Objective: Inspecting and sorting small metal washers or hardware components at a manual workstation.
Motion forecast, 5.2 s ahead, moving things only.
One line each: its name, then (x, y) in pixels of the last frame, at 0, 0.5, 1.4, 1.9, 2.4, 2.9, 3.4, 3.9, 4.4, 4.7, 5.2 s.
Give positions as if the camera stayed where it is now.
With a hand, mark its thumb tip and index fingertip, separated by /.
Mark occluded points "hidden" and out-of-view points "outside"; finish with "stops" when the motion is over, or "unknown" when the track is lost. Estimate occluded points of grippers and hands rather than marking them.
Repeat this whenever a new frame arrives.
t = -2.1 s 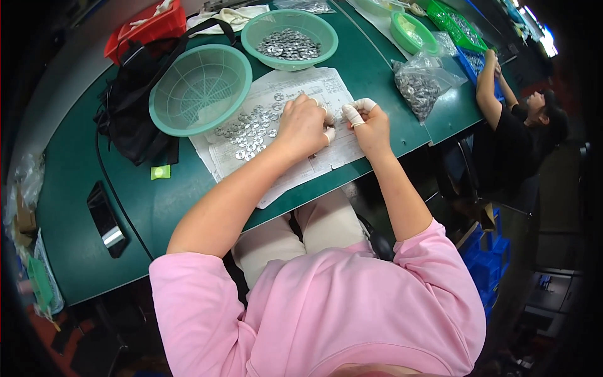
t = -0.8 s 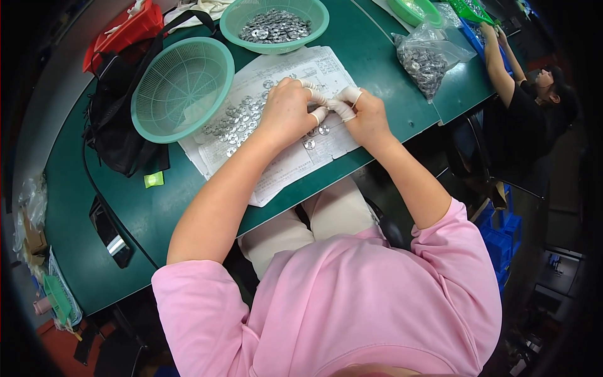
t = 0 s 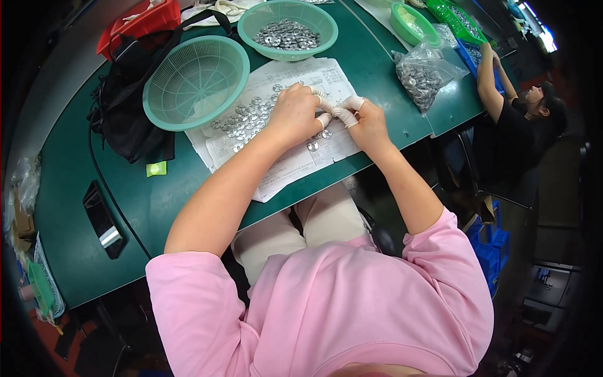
small stack of metal washers: (338, 114) (329, 117) hidden hidden (336, 112) hidden hidden hidden hidden (354, 101) (362, 99)
right hand: (334, 111)/(340, 109) (335, 111)/(341, 109) (334, 102)/(338, 105) (330, 106)/(337, 105) (335, 100)/(339, 102) (336, 104)/(341, 103) (333, 107)/(340, 103) (333, 108)/(341, 107) (335, 107)/(342, 108) (359, 90)/(357, 97) (380, 89)/(368, 95)

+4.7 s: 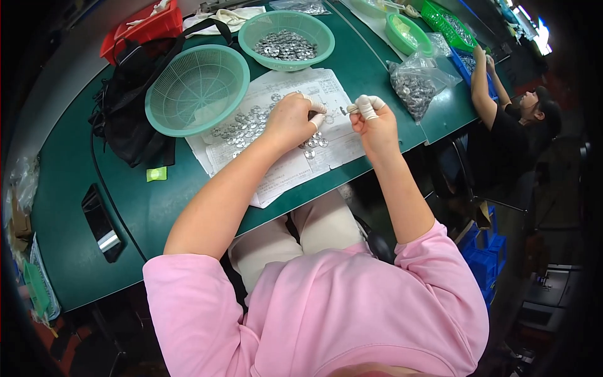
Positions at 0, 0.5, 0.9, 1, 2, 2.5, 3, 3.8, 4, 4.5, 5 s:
small stack of metal washers: (350, 109) (358, 108) (336, 118) (332, 121) hidden hidden (352, 108) (356, 107) (354, 106) (333, 122) hidden
left hand: (319, 119)/(322, 113) (319, 117)/(322, 111) (319, 119)/(323, 111) (320, 120)/(325, 113) (325, 129)/(328, 122) (326, 130)/(329, 123) (328, 137)/(331, 114) (325, 137)/(319, 121) (325, 136)/(319, 120) (324, 132)/(323, 120) (327, 131)/(331, 124)
right hand: (355, 98)/(352, 106) (374, 97)/(363, 104) (341, 109)/(343, 113) (334, 116)/(339, 117) (333, 119)/(340, 120) (332, 118)/(339, 118) (357, 96)/(354, 103) (369, 100)/(360, 106) (369, 101)/(358, 106) (336, 117)/(342, 117) (334, 117)/(340, 114)

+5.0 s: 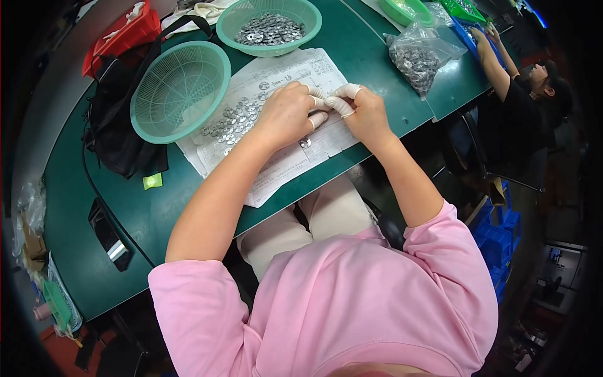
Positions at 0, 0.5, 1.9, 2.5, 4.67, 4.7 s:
left hand: (324, 117)/(328, 108) (327, 122)/(326, 115) (327, 127)/(326, 121) (321, 125)/(320, 112) (303, 93)/(304, 83) (301, 94)/(303, 83)
right hand: (330, 101)/(337, 97) (330, 100)/(335, 97) (331, 100)/(336, 98) (319, 103)/(320, 100) (381, 80)/(371, 86) (365, 82)/(358, 87)

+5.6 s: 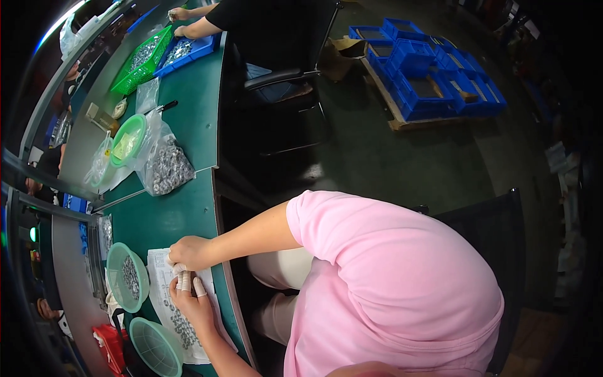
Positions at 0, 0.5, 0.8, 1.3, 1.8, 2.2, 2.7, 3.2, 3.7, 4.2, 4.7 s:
left hand: (195, 281)/(189, 271) (194, 279)/(186, 268) (195, 278)/(187, 268) (198, 276)/(189, 268) (197, 278)/(189, 269) (195, 278)/(189, 268) (195, 277)/(191, 266) (197, 276)/(194, 266) (198, 275)/(199, 271) (191, 273)/(186, 265) (173, 275)/(165, 268)
right hand: (180, 269)/(178, 265) (179, 268)/(177, 263) (179, 269)/(178, 261) (180, 268)/(178, 260) (182, 268)/(179, 262) (182, 265)/(178, 261) (188, 261)/(184, 258) (185, 257)/(184, 253) (188, 256)/(187, 252) (181, 253)/(184, 250) (171, 243)/(171, 255)

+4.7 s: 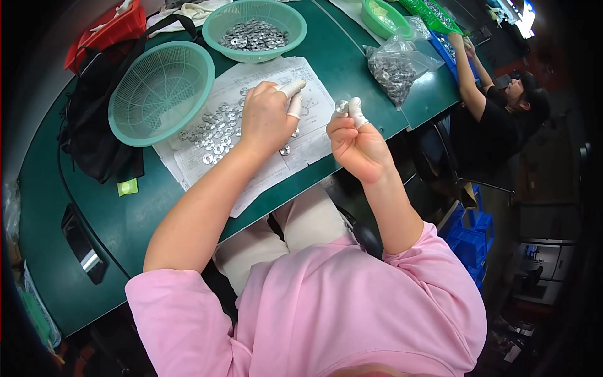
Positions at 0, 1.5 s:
left hand: (297, 100)/(303, 87) (306, 137)/(311, 126)
right hand: (356, 101)/(345, 103) (311, 111)/(317, 107)

